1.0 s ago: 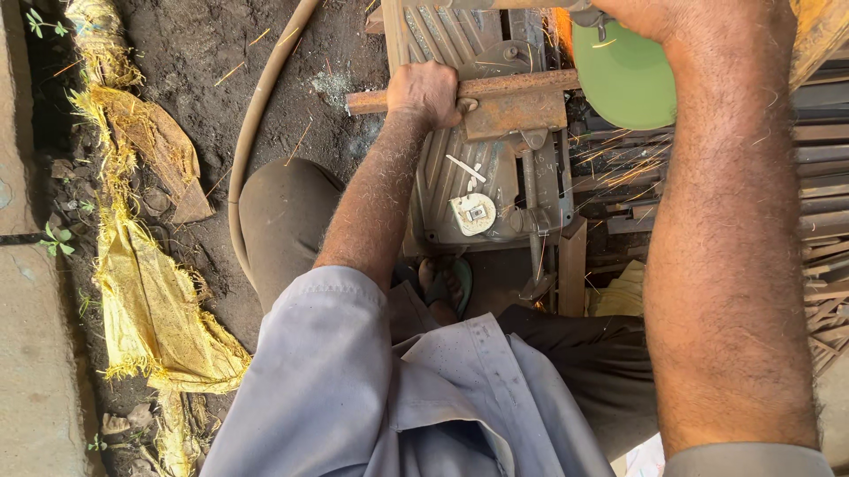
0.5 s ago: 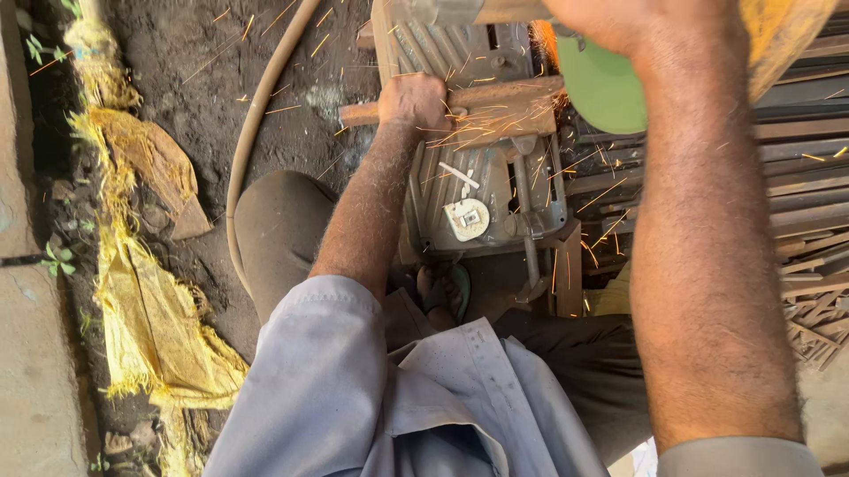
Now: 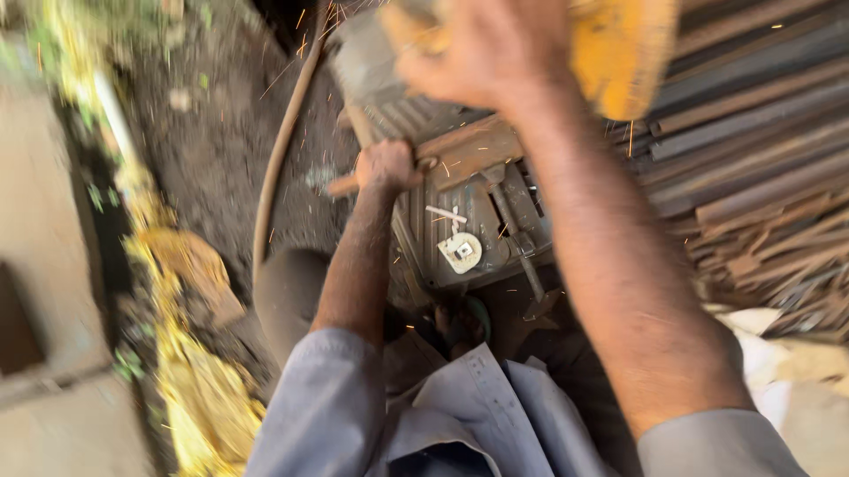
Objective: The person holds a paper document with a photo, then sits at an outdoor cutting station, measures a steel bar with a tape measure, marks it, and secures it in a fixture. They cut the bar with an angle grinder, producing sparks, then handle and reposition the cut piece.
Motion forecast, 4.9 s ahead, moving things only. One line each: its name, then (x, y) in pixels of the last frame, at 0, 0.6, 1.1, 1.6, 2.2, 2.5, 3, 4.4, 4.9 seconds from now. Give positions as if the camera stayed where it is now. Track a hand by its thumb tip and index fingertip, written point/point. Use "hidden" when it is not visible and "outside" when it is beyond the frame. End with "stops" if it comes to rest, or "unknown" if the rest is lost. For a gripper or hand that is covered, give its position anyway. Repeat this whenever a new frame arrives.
yellow chop saw head with green disc: (584, 46) (546, 4) outside (555, 2) (548, 12) (548, 17) (553, 25) (560, 47) (559, 57)
rusty steel bar: (431, 148) (451, 128) (443, 129) (441, 131) (440, 132) (439, 133) (442, 133) (462, 135) (464, 136)
left hand: (434, 166)/(405, 162) (429, 148)/(395, 142) (428, 150)/(393, 143) (428, 154)/(394, 145) (428, 146)/(394, 136) (430, 143)/(394, 132) (430, 134)/(394, 125) (393, 87)/(407, 88) (343, 95)/(388, 72)
right hand: (422, 35)/(450, 16) (377, 43)/(423, 59) (381, 44)/(427, 62) (387, 53)/(432, 67) (374, 69)/(425, 69) (370, 77)/(426, 77) (390, 80)/(428, 79) (403, 109)/(441, 102) (405, 117)/(442, 102)

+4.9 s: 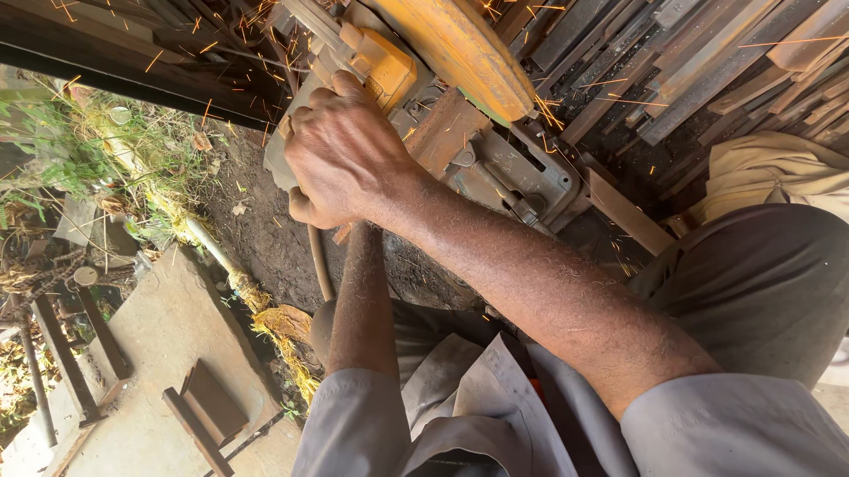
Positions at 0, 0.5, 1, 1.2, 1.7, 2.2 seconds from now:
yellow chop saw head with green disc: (418, 50) (422, 51) (426, 54) (428, 55) (439, 68) hidden
rusty steel bar: (419, 142) (420, 142) (422, 142) (422, 140) (430, 131) (395, 182)
left hand: (296, 175)/(324, 132) (287, 188)/(308, 142) (289, 187)/(308, 138) (292, 189)/(313, 142) (303, 176)/(332, 151) (392, 207)/(367, 204)
right hand: (309, 191)/(337, 158) (312, 188)/(337, 155) (316, 188)/(336, 152) (319, 190)/(340, 155) (336, 193)/(361, 163) unknown

